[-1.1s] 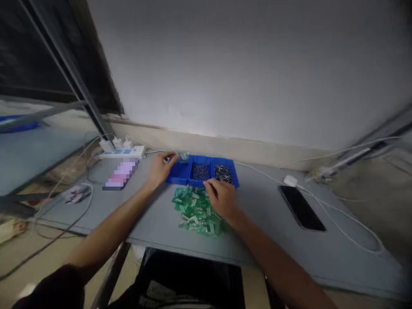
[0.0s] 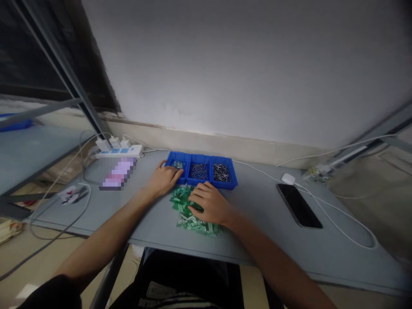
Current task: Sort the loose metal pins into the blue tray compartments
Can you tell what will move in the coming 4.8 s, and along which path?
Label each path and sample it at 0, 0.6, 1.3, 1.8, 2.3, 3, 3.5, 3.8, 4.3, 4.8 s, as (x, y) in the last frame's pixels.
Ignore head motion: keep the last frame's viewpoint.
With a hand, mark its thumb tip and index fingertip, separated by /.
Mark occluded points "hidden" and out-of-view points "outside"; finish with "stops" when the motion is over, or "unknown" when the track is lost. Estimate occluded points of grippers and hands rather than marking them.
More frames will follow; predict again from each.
small green plastic bag of pins: hidden (198, 187) (200, 181) (197, 176) (193, 172) (192, 180) (197, 175) (198, 178) (197, 176) (186, 163)
left hand: (183, 171)/(180, 178) (185, 173)/(184, 176) (189, 175)/(193, 165) (191, 179)/(195, 175) (189, 172)/(186, 165) (191, 175)/(187, 167) (192, 178)/(194, 174) (193, 179)/(192, 173) (190, 176)/(193, 173) (179, 164)/(181, 164)
right hand: (189, 207)/(191, 204) (204, 180)/(201, 182) (209, 176)/(206, 176) (210, 175)/(209, 173) (206, 182)/(199, 178) (200, 187)/(194, 180) (204, 179)/(200, 176) (205, 178)/(206, 177) (206, 179)/(205, 174) (206, 177)/(206, 184)

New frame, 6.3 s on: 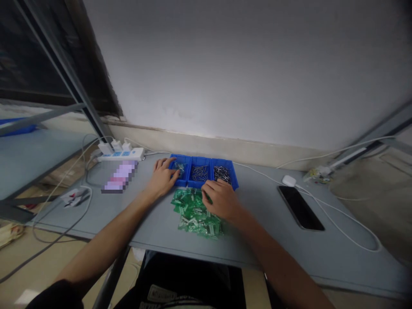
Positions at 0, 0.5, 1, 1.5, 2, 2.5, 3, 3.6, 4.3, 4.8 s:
small green plastic bag of pins: hidden (202, 193) (197, 176) (198, 184) (199, 181) (199, 178) (198, 178) (194, 177) (182, 168) (179, 168)
left hand: (180, 171)/(180, 174) (195, 192)/(201, 188) (190, 179)/(188, 171) (189, 179)/(194, 178) (191, 181)/(190, 178) (190, 180)/(195, 179) (189, 179)/(188, 179) (185, 172)/(186, 171) (181, 161)/(181, 158) (184, 167)/(183, 172)
right hand: (204, 192)/(203, 194) (207, 181)/(204, 185) (210, 186)/(204, 182) (207, 185)/(201, 181) (208, 183)/(209, 182) (210, 182)/(206, 180) (208, 182)/(208, 184) (206, 182)/(206, 188) (205, 183)/(205, 189) (194, 211)/(184, 208)

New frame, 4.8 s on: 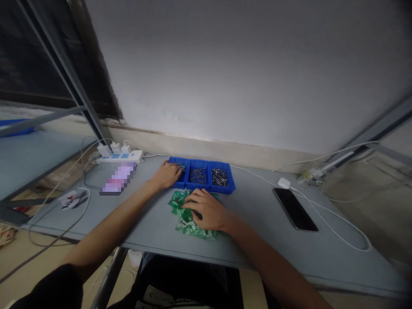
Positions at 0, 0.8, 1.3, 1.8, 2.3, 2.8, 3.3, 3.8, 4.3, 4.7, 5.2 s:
small green plastic bag of pins: hidden hidden hidden (197, 183) (196, 186) (196, 185) (195, 181) (197, 181) (196, 183) (196, 178) (178, 164)
left hand: (182, 169)/(182, 175) (169, 205)/(179, 201) (173, 193)/(176, 192) (188, 183)/(195, 180) (193, 191)/(194, 187) (193, 188)/(189, 183) (189, 184)/(194, 180) (192, 187)/(193, 183) (191, 186)/(192, 183) (186, 179)/(191, 178) (174, 165)/(174, 165)
right hand: (192, 213)/(182, 210) (186, 208)/(185, 205) (190, 203)/(184, 200) (205, 190)/(195, 185) (197, 190)/(204, 201) (195, 191)/(200, 196) (206, 186)/(199, 180) (203, 185)/(211, 186) (203, 184)/(203, 187) (204, 185)/(202, 180) (198, 190)/(199, 197)

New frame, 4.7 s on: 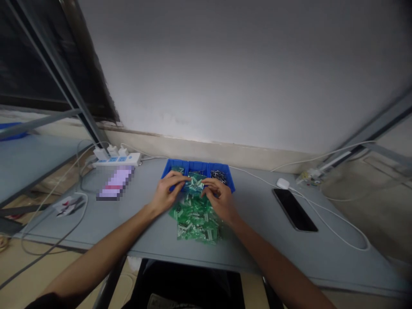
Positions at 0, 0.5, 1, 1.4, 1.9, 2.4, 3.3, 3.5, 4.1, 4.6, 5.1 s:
small green plastic bag of pins: (196, 182) (177, 167) (178, 170) (178, 170) (178, 170) (178, 170) (178, 170) (178, 170) (178, 170) (178, 170) hidden
small green plastic bag of pins: hidden hidden hidden (177, 217) (198, 185) (194, 188) (195, 184) (195, 182) (195, 186) (196, 181) (183, 170)
left hand: (185, 182)/(190, 180) (172, 168)/(172, 168) (179, 178)/(180, 179) (178, 177)/(177, 182) (187, 190)/(193, 181) (189, 189)/(188, 182) (189, 186)/(187, 179) (186, 183)/(188, 176) (188, 185)/(190, 185) (184, 182)/(191, 180) (175, 170)/(175, 170)
right hand: (204, 187)/(201, 183) (197, 193)/(198, 200) (183, 225)/(179, 209) (180, 222)/(178, 221) (201, 185)/(209, 189) (198, 189)/(198, 190) (201, 186)/(205, 186) (203, 186)/(204, 184) (201, 186)/(203, 186) (205, 185)/(204, 182) (202, 185)/(205, 193)

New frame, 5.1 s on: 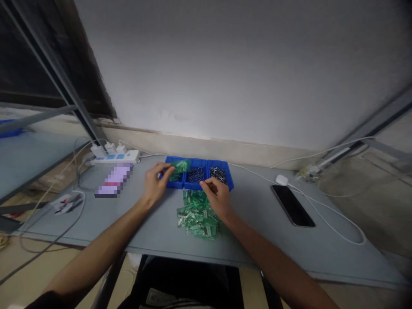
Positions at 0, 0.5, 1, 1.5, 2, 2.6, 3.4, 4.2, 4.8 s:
small green plastic bag of pins: hidden hidden hidden (197, 189) (192, 181) (192, 182) stops
left hand: (174, 167)/(174, 168) (176, 161)/(176, 158) (184, 172)/(184, 174) (187, 186)/(196, 182) (189, 185)/(190, 176) (189, 184)/(191, 179) (184, 180)/(191, 178) (192, 189)/(190, 174) (187, 182)/(193, 180)
right hand: (201, 182)/(205, 190) (193, 198)/(189, 198) (191, 202)/(189, 200) (202, 180)/(200, 184) (203, 191)/(196, 188) (202, 188)/(193, 176) (201, 185)/(197, 183) (197, 190)/(199, 183) (201, 187)/(196, 185)

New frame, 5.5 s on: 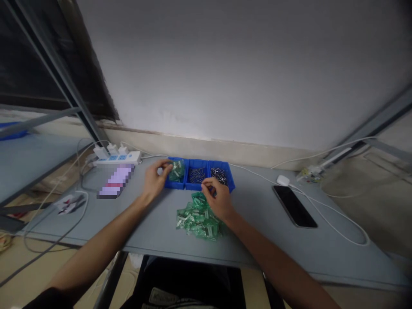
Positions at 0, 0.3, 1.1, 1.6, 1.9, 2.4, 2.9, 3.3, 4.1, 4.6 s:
small green plastic bag of pins: hidden hidden (187, 211) (188, 204) (189, 198) (195, 196) (190, 180) (194, 183) (197, 185) (177, 167)
left hand: (172, 165)/(172, 162) (172, 169)/(173, 165) (171, 171)/(174, 165) (174, 173)/(176, 167) (176, 172)/(178, 163) (188, 192)/(194, 191) (188, 184)/(186, 171) (187, 183)/(191, 180) (189, 186)/(191, 184) (171, 161)/(171, 162)
right hand: (202, 185)/(201, 185) (189, 203)/(190, 201) (184, 219)/(181, 208) (188, 204)/(185, 193) (193, 193)/(190, 182) (198, 185)/(197, 180) (200, 190)/(192, 182) (202, 184)/(198, 182) (204, 184)/(199, 180) (198, 185)/(202, 194)

